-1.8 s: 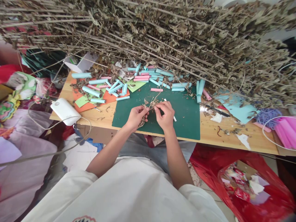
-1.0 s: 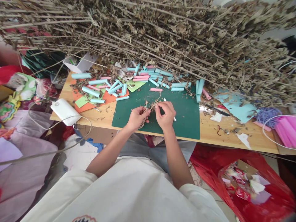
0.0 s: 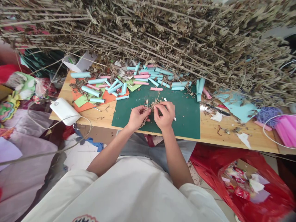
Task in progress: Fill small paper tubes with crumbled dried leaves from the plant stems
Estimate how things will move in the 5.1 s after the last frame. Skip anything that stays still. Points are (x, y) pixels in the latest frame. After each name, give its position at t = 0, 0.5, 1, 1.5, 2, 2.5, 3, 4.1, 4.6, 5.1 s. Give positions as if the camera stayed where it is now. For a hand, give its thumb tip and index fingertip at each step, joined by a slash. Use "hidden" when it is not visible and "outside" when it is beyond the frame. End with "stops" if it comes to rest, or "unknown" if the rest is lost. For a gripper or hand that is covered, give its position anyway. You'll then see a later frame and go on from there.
dried leafy plant sprig: (150, 108) (148, 109) (150, 108) (152, 107) (150, 107) (147, 106) (150, 104) (144, 106) stops
left hand: (153, 110)/(149, 113) (151, 110)/(148, 113) (152, 110)/(149, 113) (154, 110)/(151, 114) (149, 109)/(148, 111) (149, 111)/(147, 98) (147, 110)/(150, 99) (146, 106)/(146, 107) stops
right hand: (156, 108)/(155, 107) (160, 107)/(158, 102) (154, 107)/(155, 104) (157, 106)/(156, 109) (160, 105)/(158, 104) (155, 107)/(152, 104) (153, 108)/(149, 103) (158, 105)/(155, 103) (161, 104)/(158, 101) (156, 106)/(154, 105)

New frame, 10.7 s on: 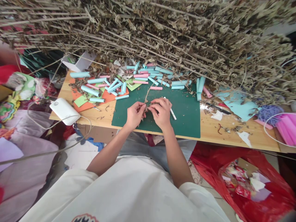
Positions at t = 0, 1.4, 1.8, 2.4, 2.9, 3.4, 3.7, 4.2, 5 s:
dried leafy plant sprig: (144, 104) (149, 102) (148, 102) (149, 103) (148, 103) (149, 103) (149, 103) (147, 103) (150, 103)
left hand: (147, 105)/(146, 108) (153, 99)/(152, 99) (152, 99)/(150, 100) (152, 101)/(151, 102) (150, 101)/(148, 102) (151, 102)/(150, 103) (151, 102)/(150, 102) (149, 100)/(148, 101) (152, 102)/(151, 104)
right hand: (149, 107)/(150, 109) (163, 102)/(159, 104) (165, 102)/(160, 98) (157, 103)/(155, 105) (157, 105)/(155, 105) (153, 106)/(150, 104) (154, 105)/(152, 105) (157, 102)/(156, 102) (154, 105)/(153, 106)

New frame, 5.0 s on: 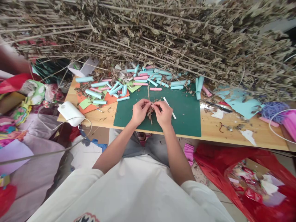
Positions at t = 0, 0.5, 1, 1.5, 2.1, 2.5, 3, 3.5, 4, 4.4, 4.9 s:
dried leafy plant sprig: (150, 103) (150, 104) (149, 102) (150, 103) (152, 103) (151, 101) (151, 103) (160, 97) (163, 98) (169, 99) (168, 99)
left hand: (152, 103)/(150, 105) (152, 102)/(150, 104) (151, 101)/(149, 103) (152, 104)/(150, 100) (153, 106)/(152, 101) (152, 105)/(150, 101) (152, 104)/(150, 101) (157, 98)/(156, 96) (158, 100)/(157, 98) (159, 98)/(157, 97) (153, 93)/(149, 93)
right hand: (153, 105)/(153, 106) (155, 104)/(154, 106) (159, 103)/(156, 101) (156, 105)/(154, 105) (155, 105)/(154, 105) (161, 102)/(159, 102) (161, 104)/(157, 100) (155, 108)/(154, 110) (159, 109)/(159, 110) (163, 109)/(163, 110) (163, 111)/(162, 112)

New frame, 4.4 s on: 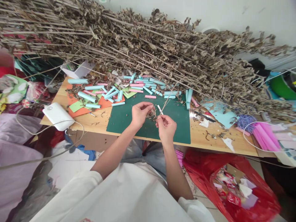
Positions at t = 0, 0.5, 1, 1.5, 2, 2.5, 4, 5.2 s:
left hand: (154, 106)/(152, 105) (148, 101)/(145, 101) (159, 115)/(156, 115) (156, 111)/(152, 115) (158, 115)/(155, 117) (148, 101)/(145, 106) (144, 106)/(143, 109) (137, 108)/(142, 102)
right hand: (158, 116)/(157, 118) (157, 118)/(156, 119) (157, 116)/(156, 118) (157, 115)/(155, 117) (155, 116)/(155, 117) (155, 123)/(154, 125) (157, 128)/(156, 128) (173, 192)/(171, 197)

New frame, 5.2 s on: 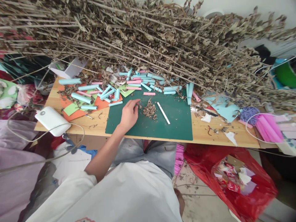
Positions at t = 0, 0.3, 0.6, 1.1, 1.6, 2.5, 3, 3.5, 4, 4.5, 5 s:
small pile of crumbled dried leaves: (149, 110) (149, 110) (149, 110) (149, 110) (148, 107) (147, 105) stops
left hand: (136, 107)/(141, 100) (141, 108)/(145, 107) (142, 109)/(146, 107) (145, 109)/(148, 107) (149, 110)/(149, 108) (136, 106)/(136, 104) (145, 111)/(144, 108) (149, 114)/(147, 111) (149, 116)/(148, 114) stops
right hand: (177, 187)/(175, 191) (182, 174)/(180, 174) (174, 136)/(173, 133) (156, 115)/(155, 115) (149, 112)/(148, 110) (145, 113)/(144, 114) (146, 112)/(145, 108) (149, 114)/(148, 113) (150, 116)/(148, 114) (153, 115)/(150, 114) (151, 116)/(148, 116)

